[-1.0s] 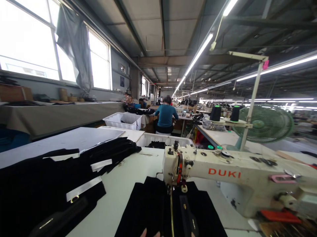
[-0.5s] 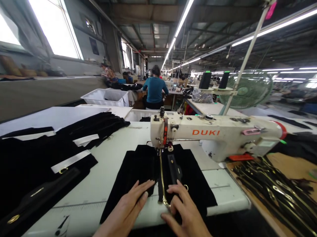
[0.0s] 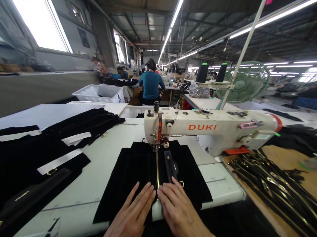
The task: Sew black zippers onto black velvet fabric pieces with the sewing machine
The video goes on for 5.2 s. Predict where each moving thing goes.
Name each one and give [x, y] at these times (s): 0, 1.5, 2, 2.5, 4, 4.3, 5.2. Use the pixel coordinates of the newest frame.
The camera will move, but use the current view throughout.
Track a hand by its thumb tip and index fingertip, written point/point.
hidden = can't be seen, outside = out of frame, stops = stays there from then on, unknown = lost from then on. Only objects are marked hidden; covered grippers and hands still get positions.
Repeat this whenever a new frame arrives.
black velvet panels joined by a gold-toothed zipper: [155, 178] [156, 178] [155, 167] [155, 158] [149, 149] stops
left hand: [136, 212]/[160, 194] [146, 210]/[159, 196] unknown

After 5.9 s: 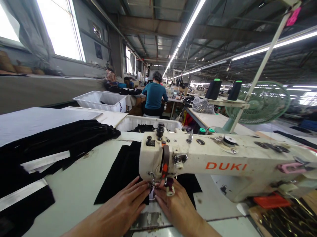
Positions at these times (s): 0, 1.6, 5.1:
left hand: [142, 202]/[154, 193] outside unknown
right hand: [158, 194]/[154, 195] [166, 192]/[166, 187] outside

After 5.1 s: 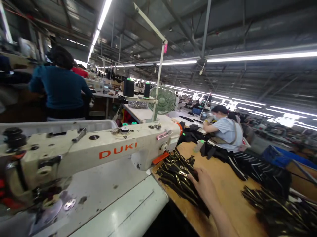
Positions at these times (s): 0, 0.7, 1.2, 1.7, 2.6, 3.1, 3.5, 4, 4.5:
black zipper with gold teeth: [191, 175] outside outside outside outside outside outside outside outside
right hand: [191, 174]/[192, 172] outside outside outside outside [48, 236]/[32, 232] [39, 231]/[32, 223] [52, 227]/[38, 219] [57, 224]/[35, 223]

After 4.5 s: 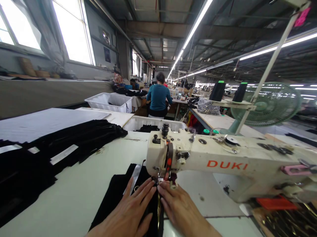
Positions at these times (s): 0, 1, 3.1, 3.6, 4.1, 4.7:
black velvet piece with white label and leather strip: [128, 203] [120, 220] hidden [126, 206] [126, 214] [129, 204]
black zipper with gold teeth: [160, 211] [199, 213] [161, 206] [161, 213] [160, 221] [161, 205]
left hand: [148, 210]/[159, 188] outside/[138, 222] unknown
right hand: [166, 197]/[157, 186] [201, 222]/[193, 221] [169, 202]/[158, 187] [167, 194]/[164, 191] [171, 189]/[163, 184] [168, 182]/[165, 178]

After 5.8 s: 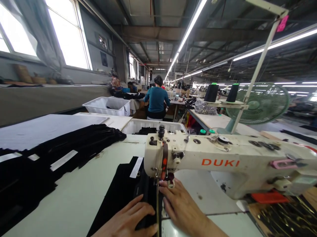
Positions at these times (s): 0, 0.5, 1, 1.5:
black velvet piece with white label and leather strip: [128, 201] [129, 185] [133, 178] [132, 173]
black zipper with gold teeth: [159, 207] [157, 198] [157, 192] [158, 186]
left hand: [145, 229]/[162, 226] [146, 236]/[161, 199] [149, 225]/[161, 193] [147, 222]/[157, 189]
right hand: [166, 198]/[156, 188] [170, 204]/[155, 199] [166, 206]/[153, 200] [167, 203]/[155, 191]

